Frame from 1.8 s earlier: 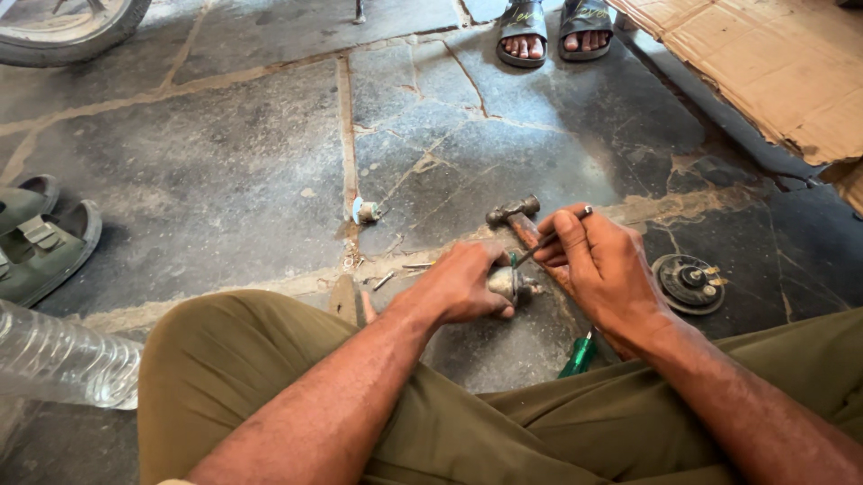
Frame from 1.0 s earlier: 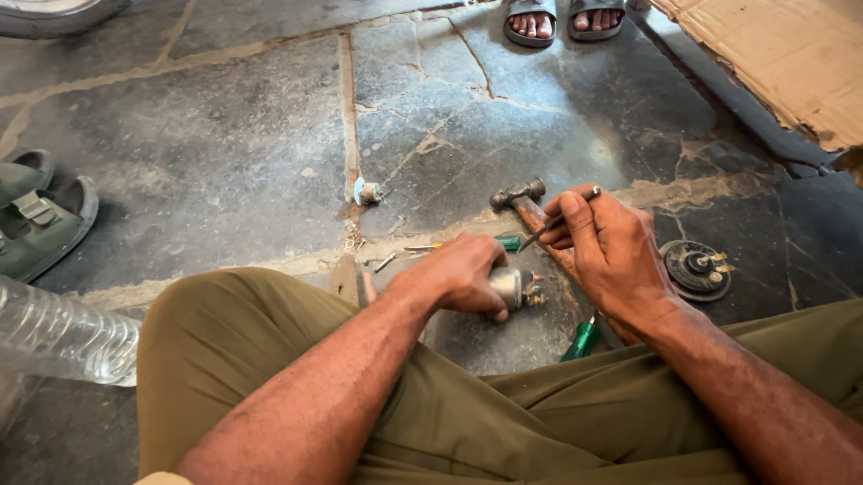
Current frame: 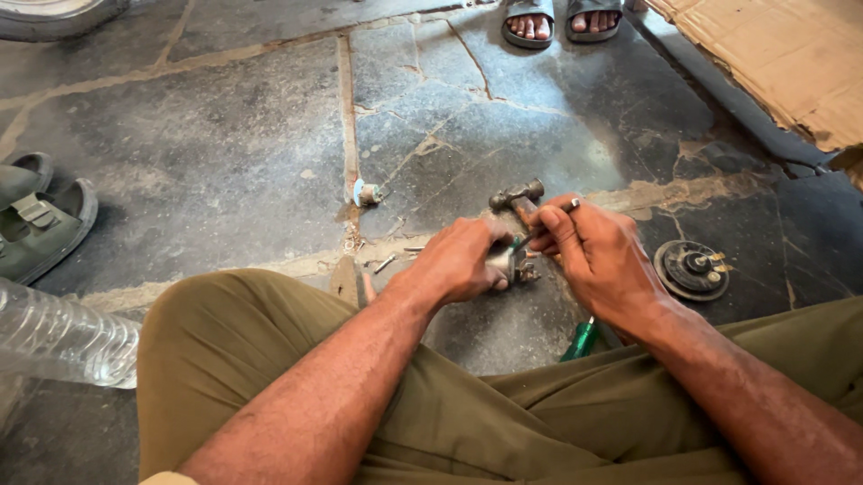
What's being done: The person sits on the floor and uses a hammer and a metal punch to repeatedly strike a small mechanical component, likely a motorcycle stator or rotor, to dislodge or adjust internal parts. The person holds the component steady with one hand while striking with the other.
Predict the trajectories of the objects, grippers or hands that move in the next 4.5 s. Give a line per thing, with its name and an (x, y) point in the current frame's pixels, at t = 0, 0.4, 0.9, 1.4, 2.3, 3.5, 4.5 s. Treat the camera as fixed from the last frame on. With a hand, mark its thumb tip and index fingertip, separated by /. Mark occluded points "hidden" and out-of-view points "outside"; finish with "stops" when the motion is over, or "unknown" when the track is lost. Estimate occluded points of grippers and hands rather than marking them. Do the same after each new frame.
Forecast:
ball-peen hammer with wooden handle: (538, 225) (538, 225) (538, 225) (538, 225) (538, 225) (591, 191) (605, 167)
thin metal punch: (545, 229) (546, 228) (550, 225) (550, 224) (533, 215) (510, 211) (513, 208)
cylindrical metal component with terminals: (503, 267) (504, 257) (500, 249) (502, 263) (490, 277) stops
left hand: (502, 280)/(505, 250) (481, 276)/(514, 235) (498, 275)/(487, 242) (497, 284)/(492, 245) (522, 243)/(525, 231) (507, 241)/(511, 235) (518, 224)/(512, 228)
right hand: (546, 214)/(536, 221) (548, 213)/(539, 219) (555, 206)/(543, 220) (555, 207)/(543, 217) (535, 213)/(534, 211) (614, 250)/(617, 175) (668, 280)/(674, 256)

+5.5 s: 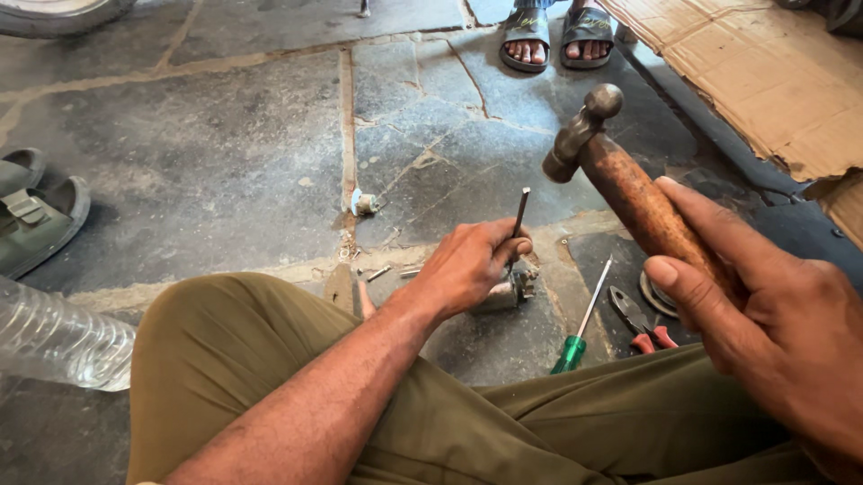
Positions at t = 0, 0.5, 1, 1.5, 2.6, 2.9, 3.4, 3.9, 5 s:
ball-peen hammer with wooden handle: (636, 199) (625, 205) (634, 208) (644, 211) (641, 221) (629, 206) (603, 218) hidden (611, 239)
thin metal punch: (516, 228) (524, 232) (522, 229) (502, 224) (505, 228) (511, 229) (519, 233) (521, 229) (514, 246)
left hand: (526, 243)/(522, 245) (534, 246)/(526, 246) (529, 247)/(524, 244) (510, 233)/(510, 245) (514, 236)/(515, 241) (519, 242)/(515, 244) (524, 250)/(519, 248) (525, 248)/(520, 248) (524, 259)/(521, 257)
right hand: (648, 261)/(668, 186) (650, 274)/(660, 195) (642, 282)/(660, 200) (658, 284)/(681, 193) (662, 295)/(685, 218) (659, 286)/(684, 203) (627, 285)/(646, 206) (647, 282)/(665, 209) (652, 284)/(677, 204)

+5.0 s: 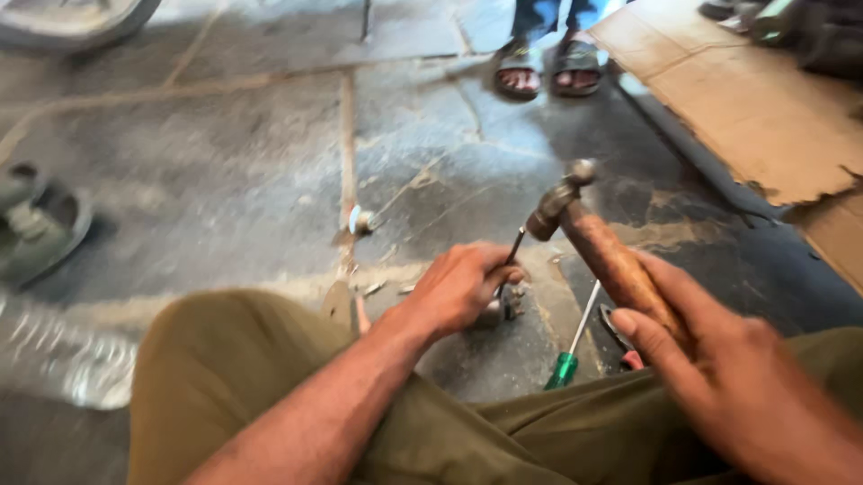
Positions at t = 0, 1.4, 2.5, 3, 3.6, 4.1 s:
ball-peen hammer with wooden handle: (603, 253) hidden (533, 255) (552, 249) stops
thin metal punch: (510, 259) (518, 251) hidden (537, 256) (570, 243) (562, 242)
cylindrical metal component with terminals: (494, 309) (494, 309) (498, 290) (500, 293) (504, 292) (508, 291)
left hand: (519, 272)/(516, 270) (526, 264)/(517, 263) (492, 317)/(494, 274) (487, 315)/(493, 289) (501, 326)/(499, 280) (507, 324)/(500, 284)
right hand: (643, 296)/(665, 218) (632, 319)/(650, 245) (524, 268)/(539, 216) (541, 237)/(530, 262) (585, 215)/(562, 243) (568, 227)/(556, 241)

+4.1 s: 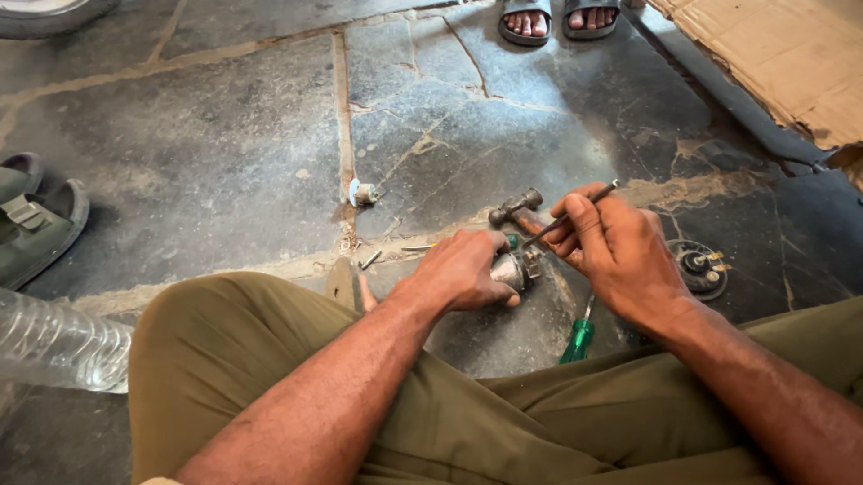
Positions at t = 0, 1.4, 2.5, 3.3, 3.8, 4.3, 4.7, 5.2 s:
ball-peen hammer with wooden handle: (549, 237) (549, 237) (549, 237) (549, 237) (549, 237) (549, 237) (565, 239) (691, 107)
thin metal punch: (566, 217) (578, 201) (552, 223) (542, 228) (540, 221) (529, 224) (524, 213) (523, 220)
left hand: (511, 304)/(503, 262) (515, 299)/(510, 259) (517, 292)/(506, 266) (516, 294)/(518, 260) (530, 250)/(536, 234) (530, 241)/(522, 235) stops
right hand: (572, 201)/(559, 215) (574, 193)/(559, 205) (551, 212)/(542, 221) (540, 220)/(537, 228) (537, 221)/(543, 229) (554, 223)/(555, 199) (570, 277)/(582, 240) (677, 182)/(683, 164)

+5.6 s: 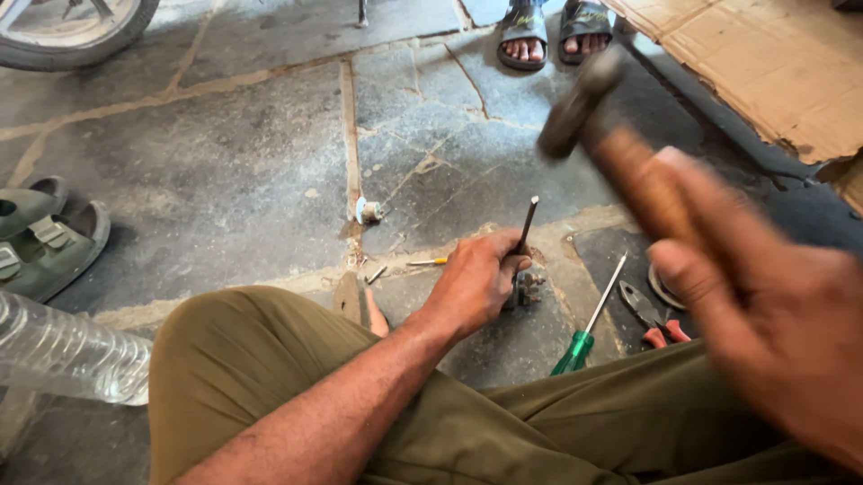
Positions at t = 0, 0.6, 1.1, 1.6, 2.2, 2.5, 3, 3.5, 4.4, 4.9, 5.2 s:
ball-peen hammer with wooden handle: (641, 182) (739, 91) (772, 82) (637, 177) (623, 197) (630, 175) (606, 213) (586, 214) (622, 214) (578, 209) (553, 241)
thin metal punch: (523, 236) (522, 240) (522, 239) (518, 233) (526, 234) (525, 235) (518, 233) (516, 237) (496, 233) (494, 230) (502, 234)
left hand: (523, 258)/(528, 247) (524, 260)/(527, 249) (521, 261)/(527, 248) (523, 253)/(520, 247) (526, 257)/(527, 246) (525, 259)/(527, 249) (519, 254)/(518, 248) (518, 260)/(521, 249) (509, 252)/(504, 253) (501, 256)/(494, 260) (499, 262)/(494, 263)
right hand: (661, 260)/(673, 174) (643, 265)/(655, 185) (669, 232)/(687, 146) (663, 249)/(674, 172) (639, 274)/(651, 189) (631, 270)/(652, 194) (649, 267)/(657, 199) (636, 263)/(647, 203) (640, 257)/(657, 192) (577, 228)/(586, 186) (564, 264)/(571, 241)

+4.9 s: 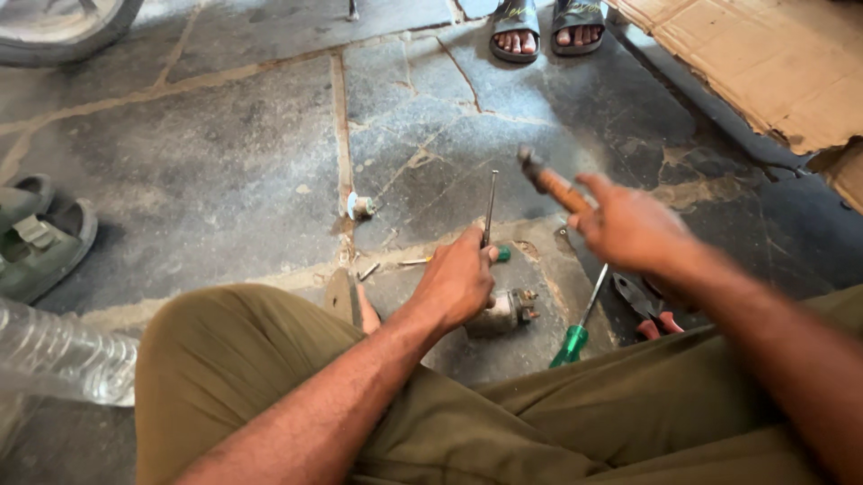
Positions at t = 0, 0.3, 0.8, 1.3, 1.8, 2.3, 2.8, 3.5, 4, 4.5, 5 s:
ball-peen hammer with wooden handle: (574, 201) (549, 234) (547, 249) (547, 249) (547, 249) (547, 249) (547, 249) (547, 249) (547, 249) (570, 176) (548, 175)
thin metal punch: (488, 222) (496, 226) (533, 239) (564, 213) (535, 225) (531, 221) (533, 228) (502, 241) (492, 233) stops
cylindrical metal component with terminals: (496, 313) (496, 313) (496, 313) (496, 284) (485, 268) (486, 265) (485, 273) (489, 288) (486, 282) stops
left hand: (496, 249)/(488, 253) (494, 255)/(488, 255) (522, 270)/(510, 273) (485, 313)/(484, 265) (505, 293)/(481, 252) (491, 254)/(485, 250) (494, 292)/(482, 252) (506, 281)/(497, 250) (500, 244)/(494, 244) (499, 241)/(497, 240) (498, 241)/(498, 236)
right hand: (572, 220)/(582, 177) (559, 256)/(566, 233) (541, 212)/(532, 229) (598, 168)/(577, 197) (555, 199)/(539, 216) (555, 194)/(539, 212) (546, 202)/(531, 220) (497, 213)/(507, 222) (537, 251)/(564, 233) (572, 198)/(578, 177) (592, 221)/(596, 159)

